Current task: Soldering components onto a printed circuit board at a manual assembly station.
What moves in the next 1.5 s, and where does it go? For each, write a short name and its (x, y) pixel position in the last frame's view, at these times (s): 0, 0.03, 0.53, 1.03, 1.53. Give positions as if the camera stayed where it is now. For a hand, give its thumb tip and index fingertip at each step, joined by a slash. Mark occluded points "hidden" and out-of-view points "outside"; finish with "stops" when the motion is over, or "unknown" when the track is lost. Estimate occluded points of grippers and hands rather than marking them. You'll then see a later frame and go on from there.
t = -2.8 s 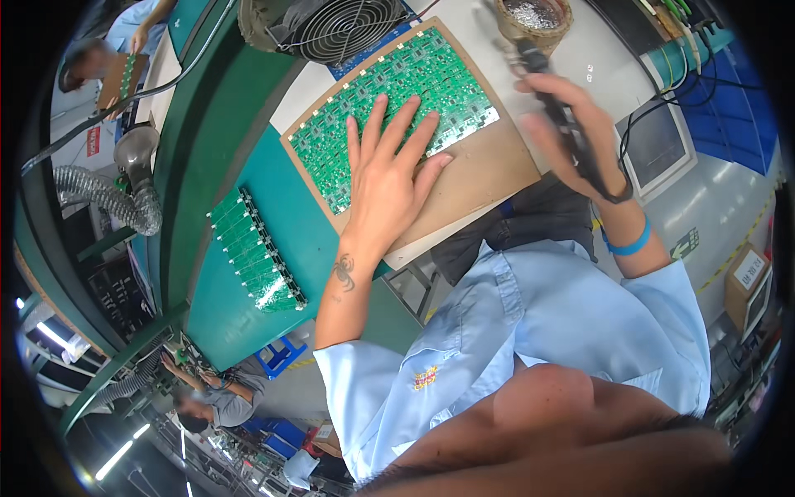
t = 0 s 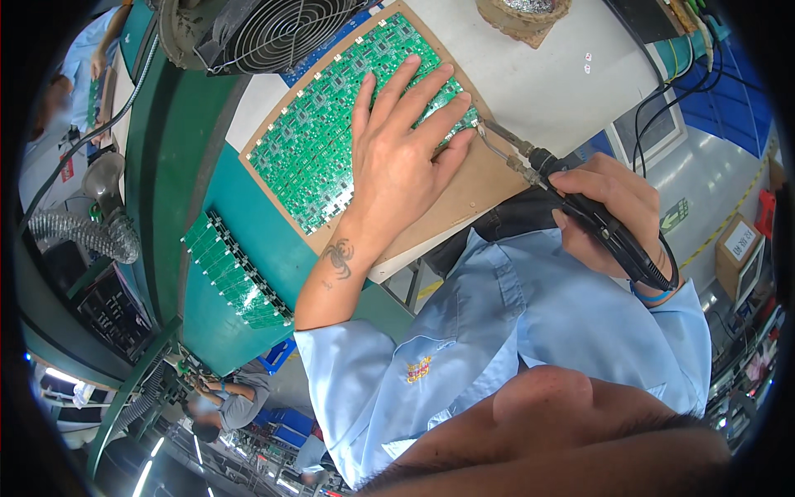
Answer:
black soldering iron with solder feeder: (581, 205) (581, 205) (582, 209) (610, 95) (572, 224)
left hand: (461, 135)/(467, 107) (461, 135)/(467, 107) (463, 133)/(467, 107) (466, 133)/(466, 106) (444, 145)/(443, 110)
right hand: (560, 215)/(554, 179) (560, 215)/(554, 179) (565, 221)/(554, 182) (579, 121)/(593, 68) (554, 237)/(547, 205)

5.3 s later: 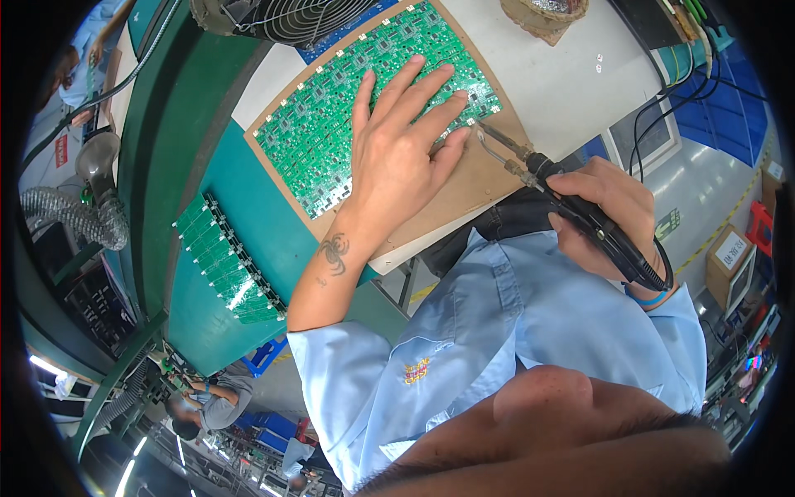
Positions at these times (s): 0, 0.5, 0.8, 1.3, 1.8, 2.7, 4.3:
black soldering iron with solder feeder: (574, 204) (616, 103) (610, 158) (586, 185) (580, 189) (547, 156) (576, 210)
large green circuit board panel: (370, 107) (373, 105) (368, 116) (362, 134) (362, 134) (366, 114) (396, 98)
brown cardboard sheet: (391, 130) (391, 130) (391, 130) (391, 130) (391, 130) (389, 133) (412, 131)
left hand: (458, 134)/(464, 106) (457, 131)/(462, 102) (479, 135)/(465, 97) (494, 110)/(518, 144) (490, 111)/(509, 147) (253, 145)/(242, 128) (457, 139)/(467, 109)
right hand: (558, 219)/(551, 180) (589, 114)/(598, 69) (585, 178)/(595, 138) (563, 207)/(564, 186) (561, 209)/(557, 191) (525, 175)/(532, 146) (560, 222)/(548, 192)

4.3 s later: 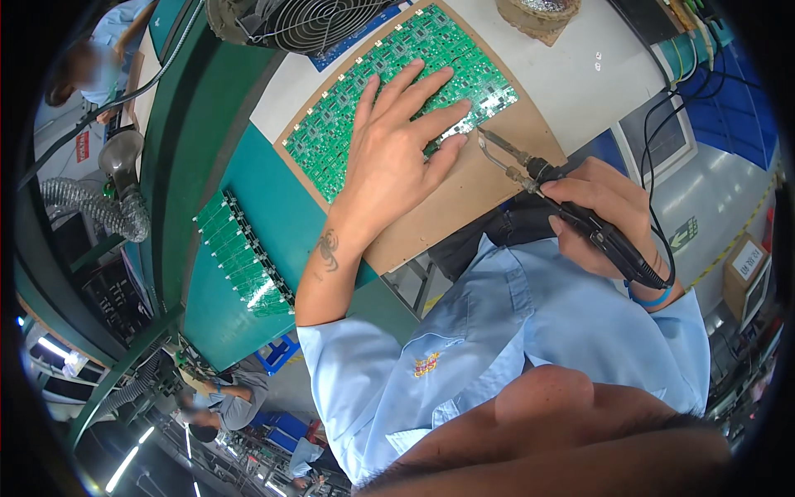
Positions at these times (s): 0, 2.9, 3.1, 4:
black soldering iron with solder feeder: (574, 209) (569, 199) (572, 202) (624, 88)
right hand: (560, 221)/(544, 190) (555, 214)/(539, 179) (559, 218)/(544, 181) (599, 99)/(602, 61)

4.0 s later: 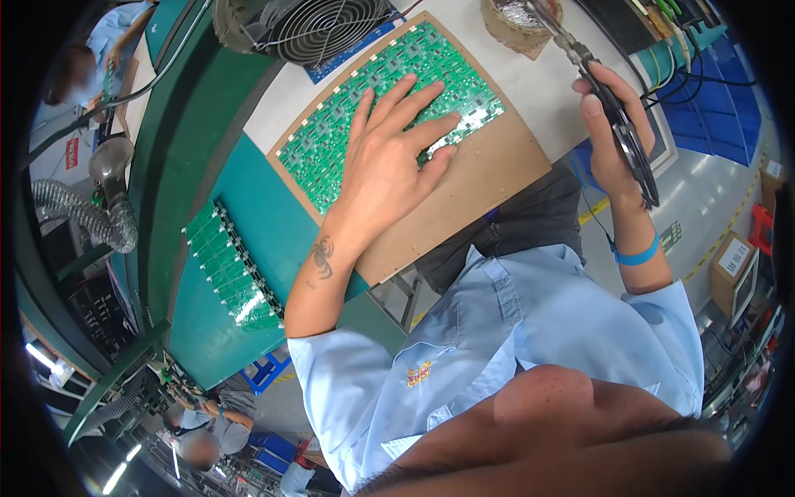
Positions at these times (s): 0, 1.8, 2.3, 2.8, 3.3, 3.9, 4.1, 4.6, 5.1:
black soldering iron with solder feeder: (606, 97) (539, 216) (539, 217) (537, 215) (539, 215) (617, 91) (610, 84) (554, 36) (592, 51)
right hand: (582, 109)/(585, 72) (527, 228)/(506, 197) (529, 230)/(508, 200) (527, 229)/(508, 198) (530, 230)/(510, 197) (592, 100)/(602, 58) (585, 88)/(592, 55) (530, 39)/(525, 5) (561, 56)/(559, 11)

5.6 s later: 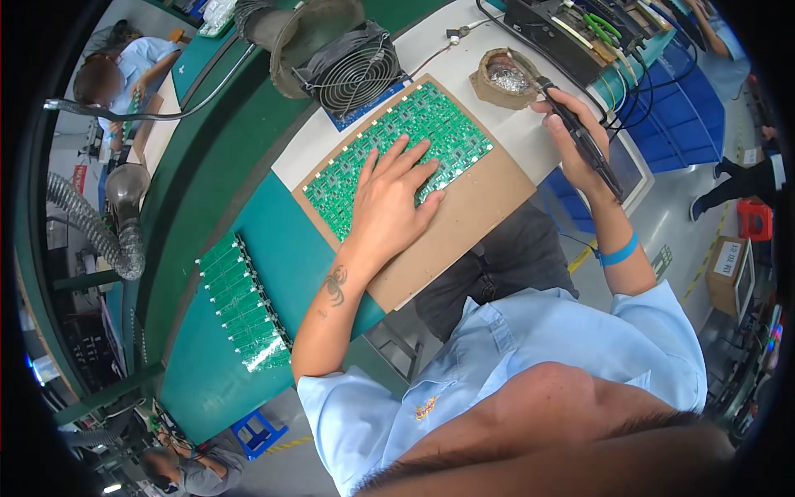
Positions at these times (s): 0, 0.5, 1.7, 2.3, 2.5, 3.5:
black soldering iron with solder feeder: (566, 119) (564, 116) (563, 129) (587, 111) (586, 102) (588, 94)
right hand: (551, 120)/(552, 91) (551, 117)/(549, 88) (563, 140)/(561, 110) (572, 112)/(568, 92) (556, 96)/(553, 83) (557, 88)/(551, 77)

